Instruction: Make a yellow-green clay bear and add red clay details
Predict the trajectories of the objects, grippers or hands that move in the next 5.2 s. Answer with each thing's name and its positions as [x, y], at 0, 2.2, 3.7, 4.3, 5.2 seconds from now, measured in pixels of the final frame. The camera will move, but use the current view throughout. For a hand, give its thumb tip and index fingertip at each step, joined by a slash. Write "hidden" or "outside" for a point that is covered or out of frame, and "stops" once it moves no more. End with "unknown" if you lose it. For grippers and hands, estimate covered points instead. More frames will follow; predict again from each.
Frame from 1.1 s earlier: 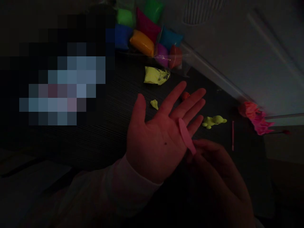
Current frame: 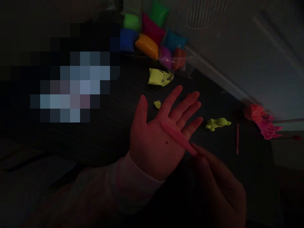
pink plastic clay knife: [183, 140] hidden [199, 162] [196, 165] [199, 162]
left hand: [144, 96]/[177, 85] [142, 98]/[169, 84] unknown

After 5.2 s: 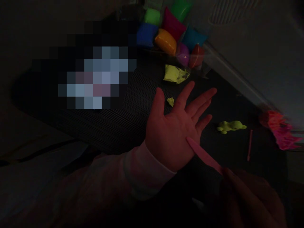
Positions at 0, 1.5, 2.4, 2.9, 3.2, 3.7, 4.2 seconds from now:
pink plastic clay knife: [209, 160] hidden [208, 162] [202, 161] [203, 164] [206, 158] [208, 161]
left hand: [160, 89]/[190, 79] [160, 90]/[194, 76] [160, 90]/[198, 75] [159, 90]/[192, 76] [157, 89]/[191, 76] [157, 90]/[182, 80] [157, 91]/[183, 80]

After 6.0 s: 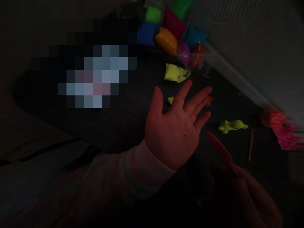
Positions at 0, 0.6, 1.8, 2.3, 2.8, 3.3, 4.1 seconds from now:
pink plastic clay knife: hidden [226, 146] [209, 132] stops
left hand: [157, 90]/[188, 79] [158, 89]/[195, 77] [163, 89]/[198, 81] [172, 90]/[208, 83] [177, 88]/[209, 87] [228, 119]/[222, 101] [230, 129]/[235, 113]

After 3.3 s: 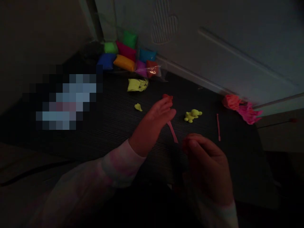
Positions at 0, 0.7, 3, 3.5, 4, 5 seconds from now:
yellow-green clay bear: [192, 115] [194, 113] [231, 150] [232, 150] [208, 145] [175, 144]
left hand: [173, 112]/[171, 100] [194, 119]/[195, 105] [228, 162]/[237, 141] [226, 166]/[236, 144] [214, 157]/[217, 133] [179, 152]/[176, 125]
right hand: [189, 142]/[188, 139] [215, 148]/[212, 144] [233, 171]/[253, 165] [225, 169]/[246, 162] unknown

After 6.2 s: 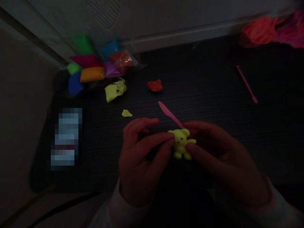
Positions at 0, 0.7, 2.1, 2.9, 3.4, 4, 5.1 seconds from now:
yellow-green clay bear: [181, 144] [181, 144] [180, 144] [179, 143] [181, 134] [173, 133] [179, 147]
left hand: [165, 144]/[170, 136] [165, 144]/[169, 138] [172, 134]/[176, 130] [174, 135]/[174, 129] [181, 142]/[175, 121] [173, 138]/[167, 121] [166, 148]/[166, 134]
right hand: [186, 147]/[184, 126] [185, 146]/[184, 126] [186, 146]/[183, 130] [184, 147]/[183, 131] [187, 137]/[187, 122] [187, 141]/[185, 122] [184, 150]/[179, 133]

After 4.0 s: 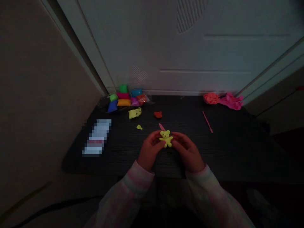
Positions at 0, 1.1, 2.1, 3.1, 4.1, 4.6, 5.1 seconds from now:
yellow-green clay bear: [166, 139] [169, 146] [169, 146] [168, 146] [168, 145] [168, 145] [167, 142]
left hand: [166, 141]/[164, 133] [162, 146]/[163, 139] [163, 146]/[165, 142] [163, 146]/[164, 141] [163, 146]/[164, 139] [163, 144]/[162, 135] [168, 149]/[163, 133]
right hand: [173, 142]/[173, 134] [171, 147]/[169, 139] [171, 148]/[169, 141] [170, 147]/[168, 140] [170, 147]/[168, 140] [170, 147]/[168, 140] [169, 145]/[170, 136]

